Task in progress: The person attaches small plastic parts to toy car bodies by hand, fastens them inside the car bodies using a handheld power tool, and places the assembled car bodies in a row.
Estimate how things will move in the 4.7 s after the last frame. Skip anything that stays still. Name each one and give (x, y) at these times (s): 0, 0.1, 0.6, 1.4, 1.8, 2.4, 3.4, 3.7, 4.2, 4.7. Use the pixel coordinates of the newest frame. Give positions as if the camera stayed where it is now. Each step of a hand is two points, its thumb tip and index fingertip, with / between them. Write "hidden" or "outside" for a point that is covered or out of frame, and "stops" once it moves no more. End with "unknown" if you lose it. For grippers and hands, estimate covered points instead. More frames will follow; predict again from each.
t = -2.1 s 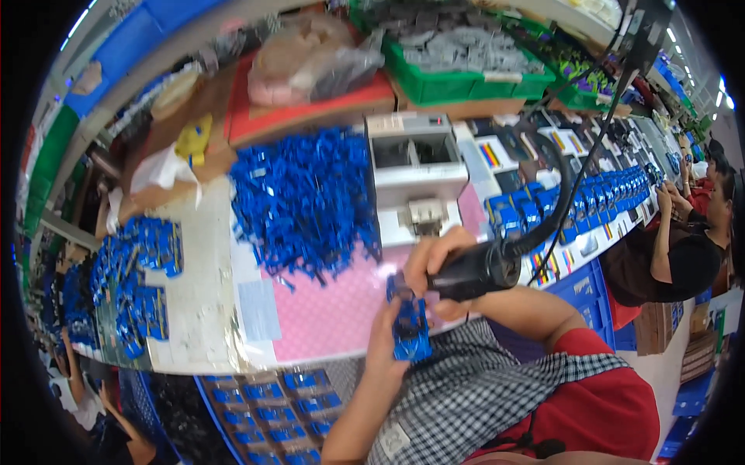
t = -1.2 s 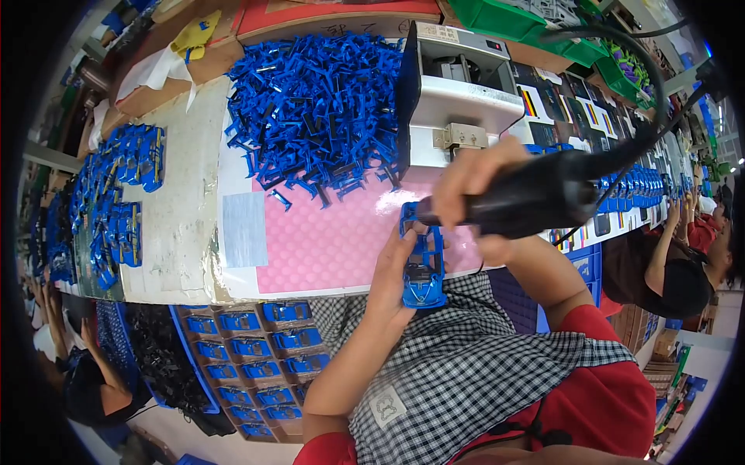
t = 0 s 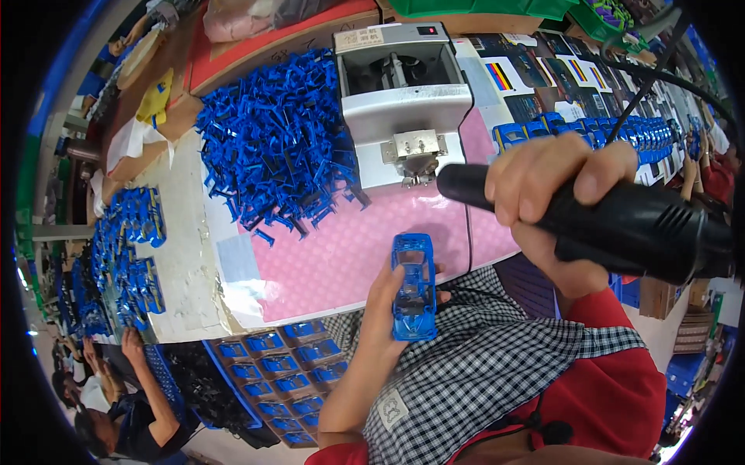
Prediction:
black electric screwdriver: (594, 219) (557, 179) (479, 195) (448, 179) (464, 213) (521, 137) (490, 201) (472, 193) (531, 223) (525, 215)
blue toy car body: (413, 287) (410, 285) (408, 278) (410, 280) (408, 280) (414, 276) (416, 276) (412, 275) (201, 279) (139, 272)
left hand: (399, 266)/(412, 250) (392, 263)/(414, 250) (395, 250)/(419, 240) (396, 248)/(420, 235) (395, 249)/(420, 241) (395, 247)/(421, 237) (399, 249)/(420, 237) (396, 245)/(416, 233) (224, 272)/(196, 251) (156, 271)/(145, 258)
right hand: (584, 318)/(585, 189) (565, 266)/(539, 127) (479, 264)/(454, 149) (385, 238)/(406, 164) (448, 313)/(402, 233) (567, 153)/(500, 78) (471, 242)/(469, 171) (448, 278)/(427, 189) (538, 241)/(530, 192) (524, 240)/(524, 187)

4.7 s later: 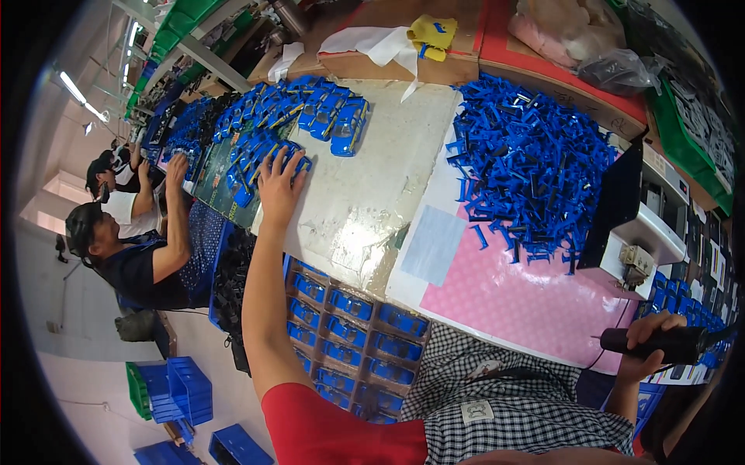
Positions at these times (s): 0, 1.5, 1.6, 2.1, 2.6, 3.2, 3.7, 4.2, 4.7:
black electric screwdriver: (660, 343) (663, 404) (664, 406) (641, 394) (652, 378) (656, 377) (649, 391) (647, 396) (646, 400)
blue toy car body: (292, 160) hidden hidden (279, 170) stops
blue toy car body: hidden (639, 308) (640, 323) (537, 311) stops
small blue plastic spoiler: (478, 236) (478, 236) (478, 236) (478, 236) (468, 240) (493, 260) (558, 272) (565, 276) (565, 271)
left hand: (303, 172)/(302, 152) (630, 335)/(666, 284) (626, 361)/(673, 312) (526, 303)/(542, 268) (475, 250)/(471, 236) (485, 261)/(495, 252) (554, 282)/(559, 269) stops
right hand: (657, 358)/(665, 325) (652, 415)/(665, 388) (654, 421)/(668, 392) (612, 416)/(646, 368) (625, 408)/(654, 361) (627, 410)/(657, 361) (614, 410)/(651, 374) (612, 422)/(649, 379) (612, 424)/(649, 383)

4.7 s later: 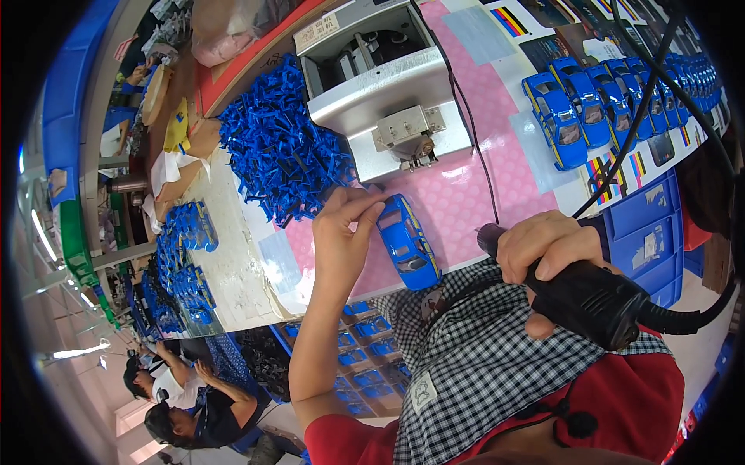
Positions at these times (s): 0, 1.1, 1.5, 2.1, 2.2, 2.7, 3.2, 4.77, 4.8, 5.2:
black electric screwdriver: (570, 291) (397, 78) outside (417, 33) (398, 39) (380, 184) (354, 153) (399, 192) (398, 202) (395, 189)
blue toy car body: (407, 242) (441, 254) (441, 257) (441, 252) (440, 248) (444, 249) (442, 256) (444, 247) stops
left hand: (380, 210)/(381, 195) (412, 231)/(431, 201) (410, 235)/(429, 203) (409, 228)/(434, 210) (408, 225)/(435, 209) (407, 225)/(429, 203) stops
right hand: (523, 347)/(547, 271) (334, 126)/(367, 39) unknown

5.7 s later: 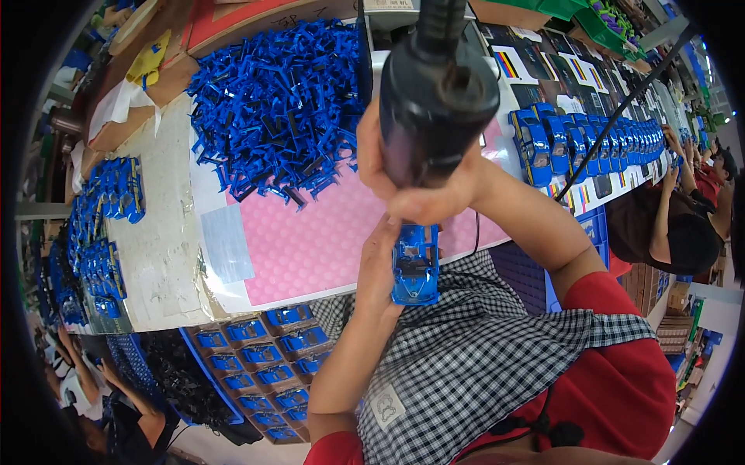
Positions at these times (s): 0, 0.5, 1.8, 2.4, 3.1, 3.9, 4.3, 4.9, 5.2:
black electric screwdriver: (431, 116) (628, 129) (527, 133) (498, 177) (571, 205) (575, 200) (555, 206) (464, 197) (473, 199)
blue toy car body: (416, 258) (418, 253) (419, 251) (431, 259) (407, 224) (403, 221) (394, 247) (431, 225) (434, 226)
left hand: (393, 213)/(413, 203) (400, 222)/(413, 209) (400, 217)/(414, 202) (410, 214)/(417, 198) (420, 244)/(395, 188) (398, 207)/(398, 191) (401, 213)/(399, 199) (363, 209)/(358, 202) (383, 206)/(378, 194)
right hand: (379, 206)/(374, 142) (627, 193)/(591, 77) (483, 165)/(483, 117) (455, 245)/(423, 160) (577, 247)/(556, 183) (580, 233)/(560, 184) (531, 225)/(537, 187) (442, 262)/(447, 172) (447, 262)/(447, 201)

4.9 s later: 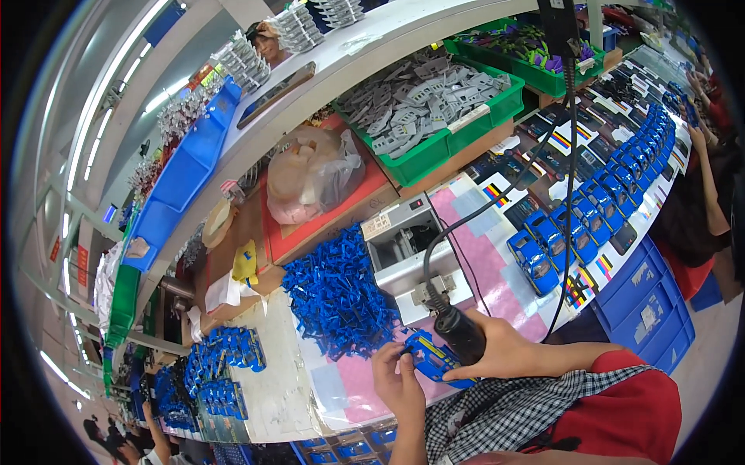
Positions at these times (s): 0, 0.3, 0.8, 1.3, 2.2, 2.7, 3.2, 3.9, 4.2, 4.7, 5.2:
black electric screwdriver: (459, 334) (468, 332) (464, 355) (481, 325) (473, 332) (511, 192) (478, 297) (447, 312) (456, 333) (456, 323) (465, 312)
blue toy car body: (438, 358) (445, 356) (440, 353) (461, 375) (430, 379) (432, 367) (451, 385) (457, 374) (454, 371) stops
left hand: (406, 354)/(402, 350) (416, 350)/(412, 343) (437, 358)/(426, 342) (447, 356)/(445, 333) (428, 372)/(409, 355) (423, 358)/(411, 340) (430, 364)/(439, 350) (431, 363)/(439, 342) (438, 355)/(450, 339) (445, 351)/(452, 336) (442, 349)/(452, 337)
right hand: (448, 379)/(446, 321) (453, 378)/(455, 337) (456, 385)/(459, 347) (454, 372)/(453, 326) (446, 359)/(462, 319) (501, 170)/(516, 155) (464, 333)/(465, 266) (435, 333)/(446, 268) (447, 367)/(458, 293) (437, 359)/(452, 297) (441, 346)/(455, 290)

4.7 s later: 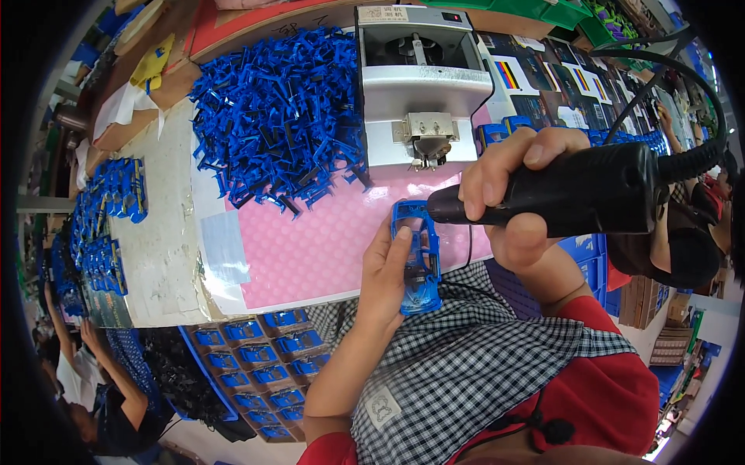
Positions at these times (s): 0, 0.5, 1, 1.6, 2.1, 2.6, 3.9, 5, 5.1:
black electric screwdriver: (553, 194) (552, 183) (541, 176) (533, 175) (497, 123) (527, 253) (610, 258) (542, 266) (542, 265)
blue toy car body: (417, 257) (417, 256) (412, 255) (414, 255) (410, 254) (154, 230) hidden hidden hidden
blue toy car body: (490, 139) (490, 139) (490, 139) (490, 139) (490, 139) (490, 139) (466, 243) (370, 239) (370, 239)
small blue plastic spoiler: hidden hidden hidden hidden hidden hidden hidden (324, 195) (347, 194)
left hand: (406, 228)/(414, 211) (404, 225)/(414, 212) (399, 224)/(415, 214) (402, 224)/(416, 212) (399, 228)/(407, 215) (167, 236)/(138, 219) (453, 286)/(471, 211) (320, 204)/(319, 191) (341, 200)/(343, 186)
right hand: (514, 249)/(531, 151) (502, 225)/(525, 143) (494, 207)/(514, 140) (468, 208)/(494, 141) (461, 178)/(463, 126) (501, 291)/(514, 231) (607, 282)/(612, 241) (511, 315)/(536, 249) (508, 314)/(535, 248)

